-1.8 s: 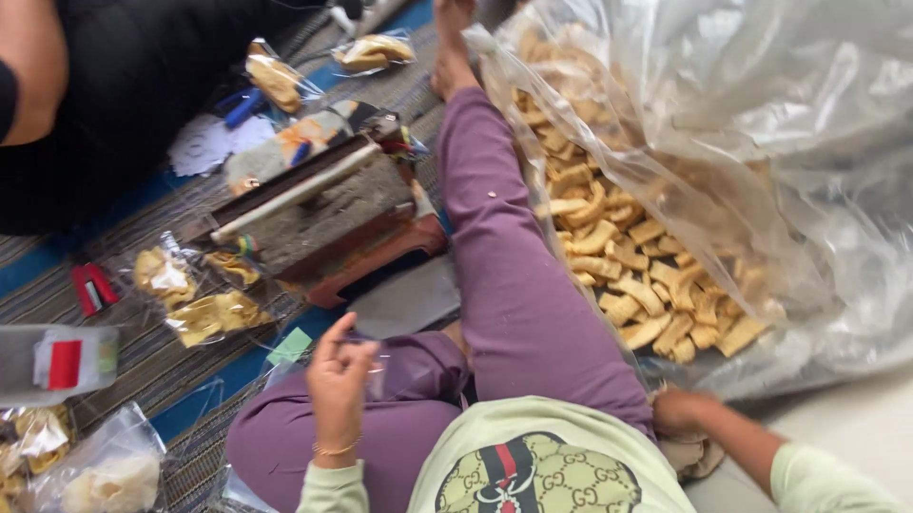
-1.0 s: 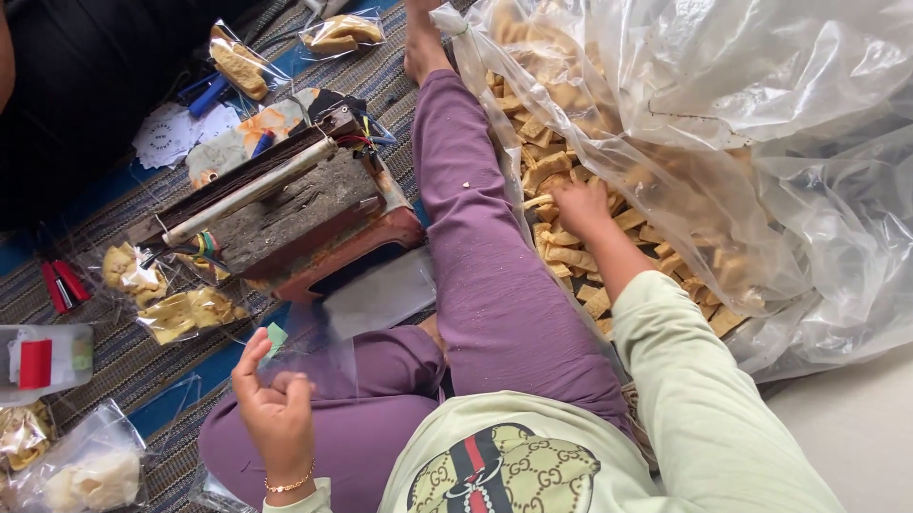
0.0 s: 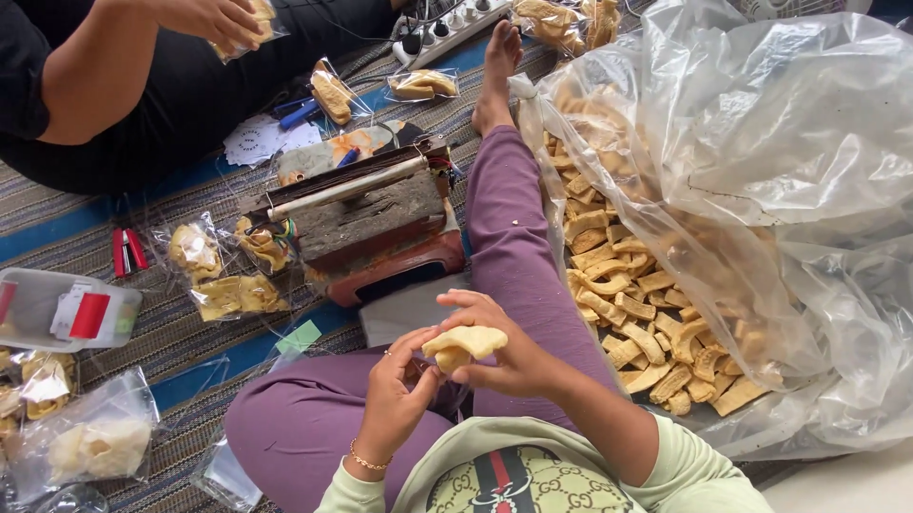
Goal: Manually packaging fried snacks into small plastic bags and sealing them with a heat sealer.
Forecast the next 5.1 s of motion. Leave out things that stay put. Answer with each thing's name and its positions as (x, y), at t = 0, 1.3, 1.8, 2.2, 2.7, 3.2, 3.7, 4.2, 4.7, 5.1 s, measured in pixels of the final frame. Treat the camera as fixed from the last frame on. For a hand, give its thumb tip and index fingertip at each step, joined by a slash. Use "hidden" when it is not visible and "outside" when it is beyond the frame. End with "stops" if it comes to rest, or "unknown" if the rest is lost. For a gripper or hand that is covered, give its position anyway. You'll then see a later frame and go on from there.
small clear plastic bag: (432, 373) (483, 376) (434, 363) (336, 337) (406, 306) (438, 315) (461, 345) (459, 369) (452, 315) (443, 320)
bunch of fried snack strips: (464, 346) (483, 395) (440, 374) (346, 352) (407, 324) (438, 326) (457, 371) (461, 384) (453, 329) (446, 331)
fried snack strip: hidden (592, 281) (617, 283) (626, 289) (589, 215) (471, 246) (456, 317) (452, 347) (441, 312) (425, 321)
left hand: (439, 375)/(441, 336) (479, 424)/(484, 364) (448, 387)/(445, 344) (320, 350)/(334, 305) (419, 346)/(383, 267) (455, 355)/(429, 265) (470, 366)/(456, 295) (448, 339)/(460, 314) (434, 329)/(433, 280) (410, 305)/(407, 298)
right hand: (460, 376)/(443, 337) (583, 294)/(599, 262) (602, 304)/(625, 302) (629, 304)/(638, 289) (604, 194)/(580, 190) (472, 251)/(480, 181) (473, 284)/(481, 281) (458, 322)/(471, 322) (473, 286)/(464, 276) (469, 293)/(459, 294)

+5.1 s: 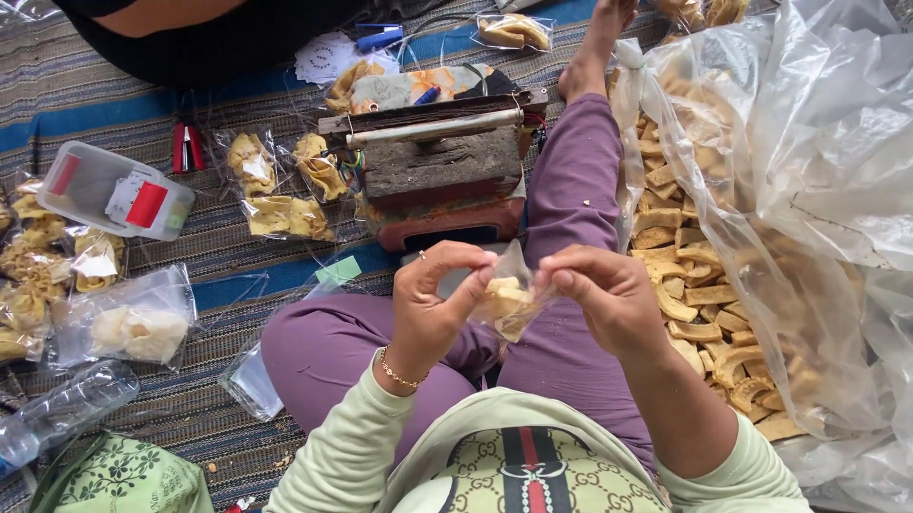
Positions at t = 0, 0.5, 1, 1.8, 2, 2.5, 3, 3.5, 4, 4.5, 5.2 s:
small clear plastic bag: (508, 295) (494, 289) (488, 213) (465, 215) (465, 225) (480, 313) (430, 330) (593, 24) stops
bunch of fried snack strips: (508, 306) (491, 296) (489, 220) (469, 232) (467, 240) (477, 320) (438, 332) (592, 25) stops
fried snack strip: (506, 294) (481, 275) (469, 198) (449, 197) (454, 208) (485, 301) (409, 334) hidden hidden hidden hidden
small clear plastic bag: hidden hidden hidden hidden hidden hidden hidden hidden (442, 255) (479, 267) (553, 365)
bunch of fried snack strips: hidden hidden hidden hidden hidden hidden hidden hidden hidden (648, 306) (632, 268)
left hand: (498, 273)/(497, 266) (449, 254)/(456, 242) (442, 189)/(443, 191) (414, 157)/(415, 157) (425, 167)/(427, 168) (448, 285)/(452, 281) (420, 341)/(410, 294) (454, 294)/(435, 267) (444, 288)/(439, 267) (488, 299)/(506, 294) (524, 372)/(500, 317)
right hand: (557, 276)/(546, 274) (545, 264)/(542, 265) (506, 170)/(503, 165) (490, 141)/(493, 145) (499, 154)/(499, 150) (535, 269)/(532, 274) (482, 364)/(472, 303) (634, 247)/(635, 219) (663, 284)/(657, 249) (656, 294)/(655, 271) (628, 293)/(627, 271)

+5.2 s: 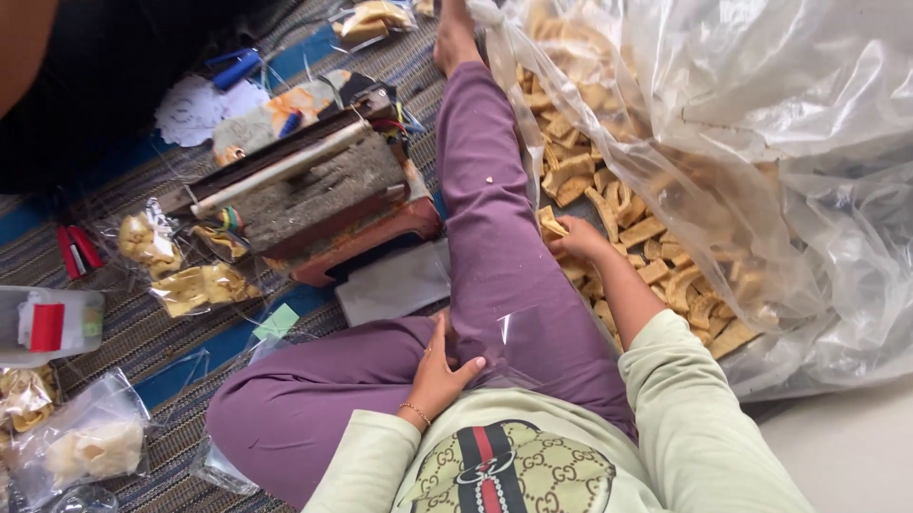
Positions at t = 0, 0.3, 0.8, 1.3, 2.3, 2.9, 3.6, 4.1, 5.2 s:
small clear plastic bag: (502, 346) (492, 349) (414, 355) (397, 356) (395, 370) (395, 337) (440, 313) (422, 327) (458, 373)
bunch of fried snack strips: (553, 225) (572, 224) (595, 212) (541, 243) (405, 389) (395, 312) (435, 298) (420, 319) (461, 363)
left hand: (476, 364)/(440, 318) (448, 375)/(449, 356) (393, 352)/(378, 319) (371, 361)/(374, 345) (420, 370)/(401, 317) (391, 327)/(386, 271) (439, 323)/(436, 307) (435, 330)/(428, 298) (448, 402)/(456, 331)
right hand: (557, 251)/(551, 229) (578, 244)/(579, 229) (589, 230)/(594, 207) (537, 255)/(532, 214) (392, 385)/(379, 360) (414, 336)/(395, 299) (427, 269)/(418, 225) (427, 293)/(421, 267) (479, 317)/(468, 309)

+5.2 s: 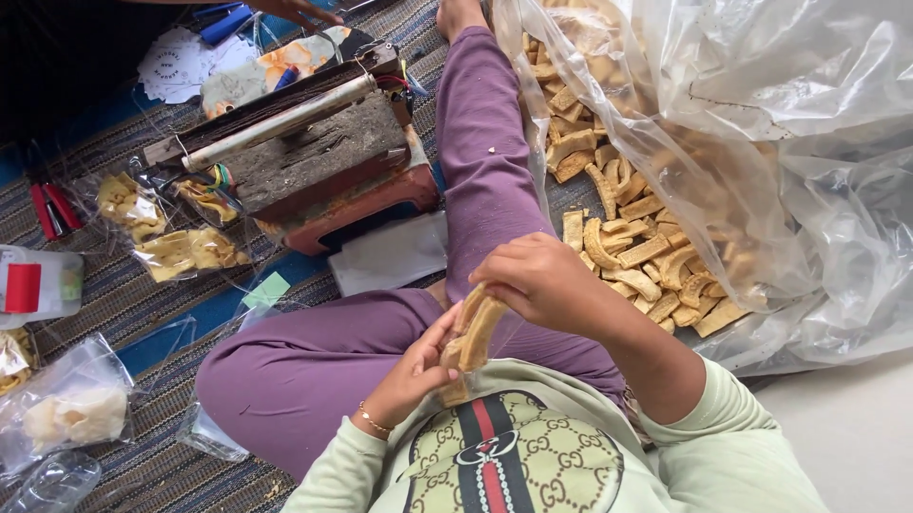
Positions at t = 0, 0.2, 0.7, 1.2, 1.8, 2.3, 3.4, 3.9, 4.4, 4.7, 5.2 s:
small clear plastic bag: (466, 349) (472, 346) (459, 359) (460, 340) (477, 313) (472, 269) (447, 294) (428, 286) (395, 222) (370, 191) (376, 197)
bunch of fried snack strips: (469, 339) (472, 343) (458, 366) (458, 344) (483, 331) (462, 283) (448, 301) (430, 292) (398, 222) (381, 207) (384, 209)
small fried snack piece: hidden hidden hidden hidden (594, 245) (522, 217) (412, 301) (390, 286) (354, 219) (316, 172) (318, 168)
left hand: (455, 378)/(464, 307) (468, 373)/(469, 308) (456, 322)/(469, 298) (482, 315)/(478, 285) (478, 332)/(470, 274) (475, 316)/(441, 244) (383, 297)/(380, 287) (343, 280)/(339, 275) (327, 225)/(326, 223) (281, 160)/(281, 161) (275, 158)/(277, 159)
right hand: (491, 293)/(480, 284) (487, 315)/(479, 313) (463, 331)/(458, 312) (545, 248)/(535, 243) (589, 253)/(590, 251) (534, 237)/(537, 202) (473, 269)/(466, 260) (449, 254)/(444, 252) (395, 200)/(386, 200) (358, 120)/(356, 117) (352, 116)/(357, 119)

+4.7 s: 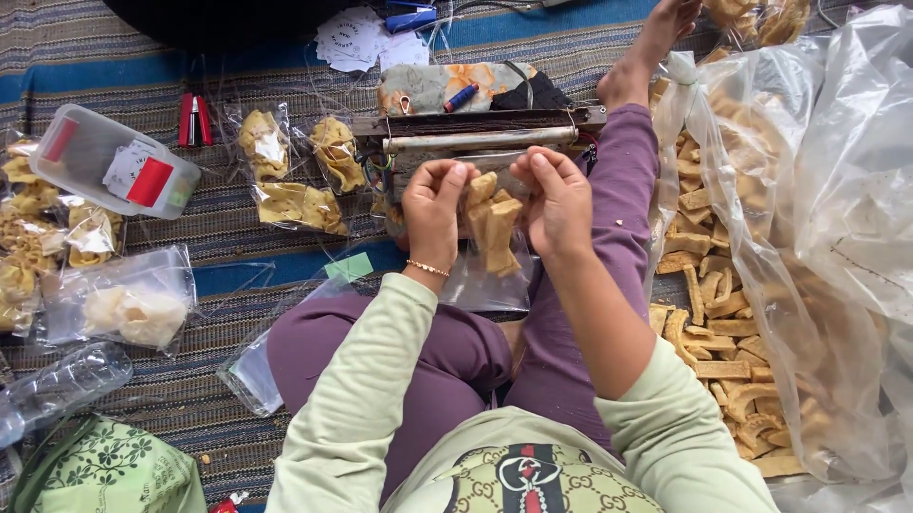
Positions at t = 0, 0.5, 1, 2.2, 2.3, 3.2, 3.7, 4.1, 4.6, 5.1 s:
small clear plastic bag: (492, 214) (492, 220) (502, 287) (611, 36) (597, 66) stops
bunch of fried snack strips: (495, 232) (494, 234) (502, 293) (610, 38) (596, 67) stops
small clear plastic bag: hidden hidden hidden hidden (456, 267) (482, 279) (584, 394) (556, 384) (503, 353) (518, 374)
bunch of fried snack strips: hidden hidden hidden hidden hidden (733, 354) (744, 343) (746, 330) (717, 315) (566, 359)
left hand: (462, 167)/(461, 168) (446, 159)/(447, 160) (506, 256)/(507, 256) (495, 297)/(482, 265) (475, 303)/(461, 266) (461, 282)/(458, 279) (586, 421)/(600, 409) (543, 383)/(541, 316) (489, 313)/(499, 310) (532, 346)/(526, 332)
right hand: (540, 158)/(538, 154) (532, 150)/(534, 154) (514, 253)/(508, 246) (656, 288)/(653, 240) (686, 301)/(693, 271) (685, 378)/(725, 340) (725, 356)/(749, 345) (750, 345)/(754, 324) (698, 332)/(718, 313) (572, 386)/(586, 349)

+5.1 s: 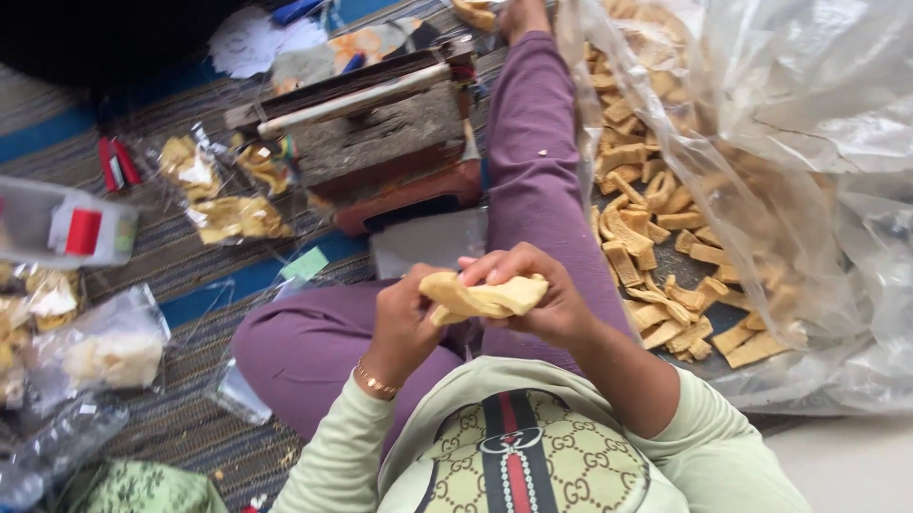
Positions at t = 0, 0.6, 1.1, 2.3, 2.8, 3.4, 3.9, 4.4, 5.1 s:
small clear plastic bag: (449, 325) (435, 297) (445, 302) (503, 292) (503, 301) (492, 298) (458, 302) (441, 295) (401, 189)
bunch of fried snack strips: (482, 296) (469, 285) (476, 284) (496, 305) (476, 326) (483, 320) (455, 313) (438, 306) (402, 202)
curved fried snack strip: hidden hidden hidden (638, 224) (525, 278) (488, 300) (457, 304) (439, 298) (402, 189)
left hand: (455, 295)/(449, 284) (408, 271)/(429, 276) (446, 284)/(447, 258) (503, 343)/(504, 269) (507, 342)/(513, 268) (503, 332)/(505, 269) (437, 305)/(442, 276) (399, 279)/(395, 275) (357, 156)/(365, 161)
right hand: (492, 320)/(497, 282) (485, 289)/(471, 272) (515, 294)/(475, 265) (654, 235)/(657, 234) (572, 273)/(547, 247) (519, 265)/(526, 243) (508, 280)/(507, 266) (496, 262)/(494, 263) (438, 126)/(433, 126)

